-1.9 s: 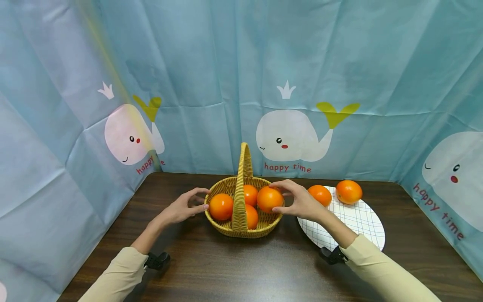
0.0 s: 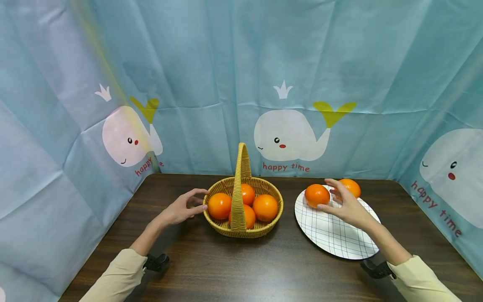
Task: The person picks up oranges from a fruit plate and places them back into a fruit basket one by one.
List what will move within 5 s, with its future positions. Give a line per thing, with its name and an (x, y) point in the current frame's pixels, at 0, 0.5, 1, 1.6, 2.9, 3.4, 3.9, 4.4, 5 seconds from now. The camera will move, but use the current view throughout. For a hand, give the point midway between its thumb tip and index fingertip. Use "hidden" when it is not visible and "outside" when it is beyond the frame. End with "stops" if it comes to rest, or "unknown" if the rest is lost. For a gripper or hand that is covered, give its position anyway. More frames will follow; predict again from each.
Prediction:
orange: (317, 196) (317, 196) (317, 196) (314, 197) (289, 184) (280, 180) (267, 180) (263, 182) (261, 183)
right hand: (319, 194) (312, 193) (313, 195) (311, 196) (287, 181) (277, 179) (263, 178) (259, 180) (282, 184)

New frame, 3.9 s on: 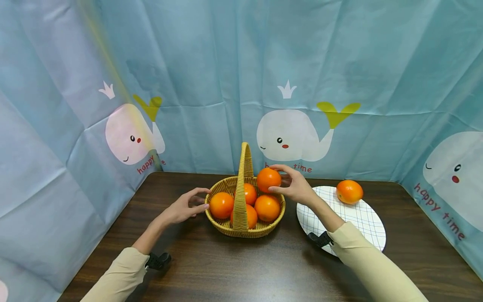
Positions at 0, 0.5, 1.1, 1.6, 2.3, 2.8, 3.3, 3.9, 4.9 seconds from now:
orange: (349, 192) (349, 192) (349, 192) (349, 192) (349, 192) (349, 192) (349, 192) (348, 191) (326, 189)
right hand: (266, 178) (262, 180) (285, 184) (323, 186) (361, 193) (362, 191) (352, 188) (347, 187) (323, 188)

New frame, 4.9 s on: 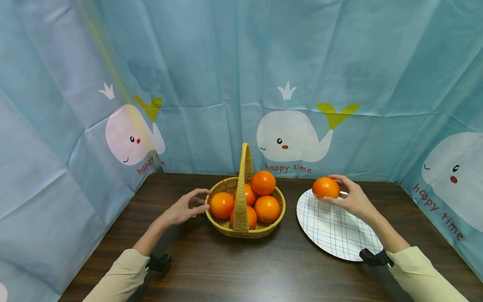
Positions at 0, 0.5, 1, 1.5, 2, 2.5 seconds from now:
orange: (326, 190) (314, 194) (300, 196) (287, 200) (270, 210) (265, 214)
right hand: (323, 189) (311, 194) (298, 197) (284, 200) (267, 211) (261, 216)

